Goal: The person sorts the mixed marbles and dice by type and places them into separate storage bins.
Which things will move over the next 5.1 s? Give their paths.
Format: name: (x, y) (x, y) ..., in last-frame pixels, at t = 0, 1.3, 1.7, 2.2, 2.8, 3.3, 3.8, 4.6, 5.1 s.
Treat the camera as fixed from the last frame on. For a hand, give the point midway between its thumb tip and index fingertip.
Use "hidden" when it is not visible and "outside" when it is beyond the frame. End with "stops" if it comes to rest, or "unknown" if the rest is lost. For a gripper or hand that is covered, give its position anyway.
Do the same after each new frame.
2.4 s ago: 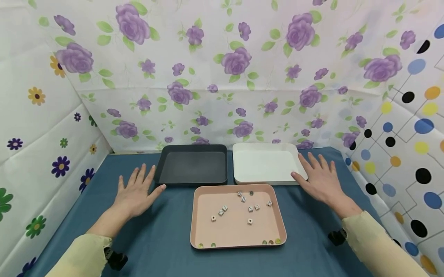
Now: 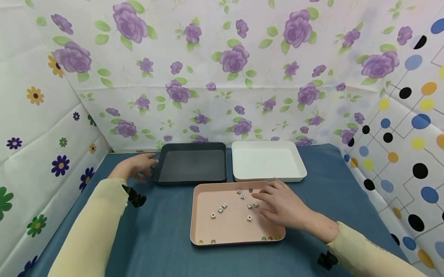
small white die: (249, 219) (249, 219) (249, 219) (249, 215) (250, 213) (263, 189) (277, 174) (285, 168) (287, 163)
right hand: (252, 201) (249, 213) (248, 215) (247, 214) (248, 212) (262, 190) (276, 175) (283, 169) (285, 164)

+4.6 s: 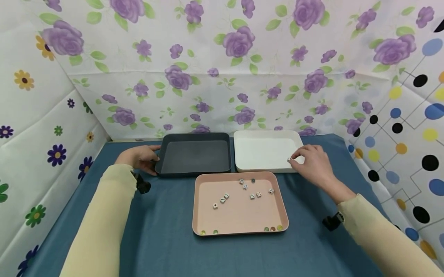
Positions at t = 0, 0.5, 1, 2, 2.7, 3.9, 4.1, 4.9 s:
right hand: (287, 160) (289, 155) (286, 155) (282, 158) (283, 154) (265, 184) (264, 187) (258, 190)

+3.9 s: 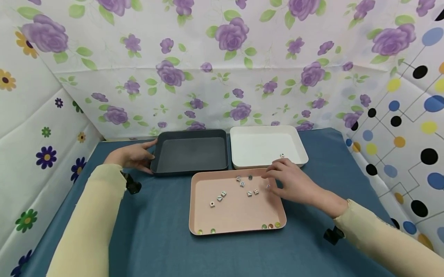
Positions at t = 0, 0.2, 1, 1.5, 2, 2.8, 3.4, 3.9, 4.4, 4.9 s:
small white die: (256, 192) (256, 192) (256, 192) (256, 192) (256, 192) (256, 192) (256, 192) (256, 192) (263, 178) (278, 153)
right hand: (262, 182) (261, 184) (255, 188) (254, 188) (253, 188) (254, 189) (254, 190) (253, 191) (262, 177) (277, 154)

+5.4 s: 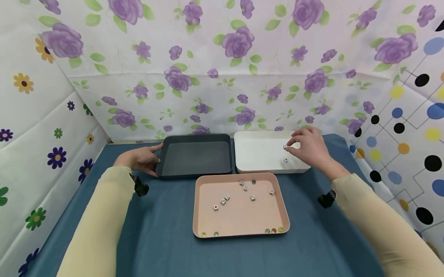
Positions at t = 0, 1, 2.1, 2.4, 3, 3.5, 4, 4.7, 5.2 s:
small white die: (285, 147) (278, 156) stops
right hand: (284, 149) (275, 155) (277, 150) (275, 151) (268, 158) (265, 165) (262, 173) (255, 188) (252, 195)

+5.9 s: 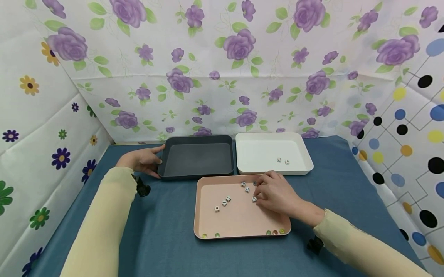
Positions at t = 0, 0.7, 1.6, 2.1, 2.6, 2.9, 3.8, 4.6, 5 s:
small white die: (255, 199) (254, 199) (255, 194) (258, 183) (265, 169) (270, 161) (278, 146) (278, 144) (275, 148)
right hand: (252, 198) (251, 198) (252, 193) (257, 182) (264, 169) (269, 162) (276, 148) (276, 145) (273, 149)

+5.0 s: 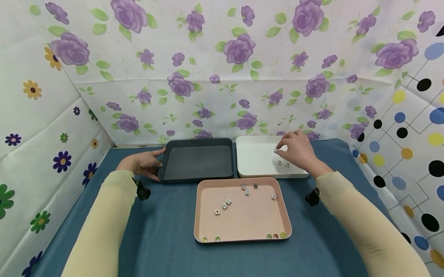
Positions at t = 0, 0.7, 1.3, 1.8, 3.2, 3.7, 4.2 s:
small white die: (275, 151) (272, 157) (271, 160) (270, 161) (270, 162) hidden hidden
right hand: (274, 151) (270, 158) (268, 160) (268, 160) (263, 155) (251, 164) (238, 172)

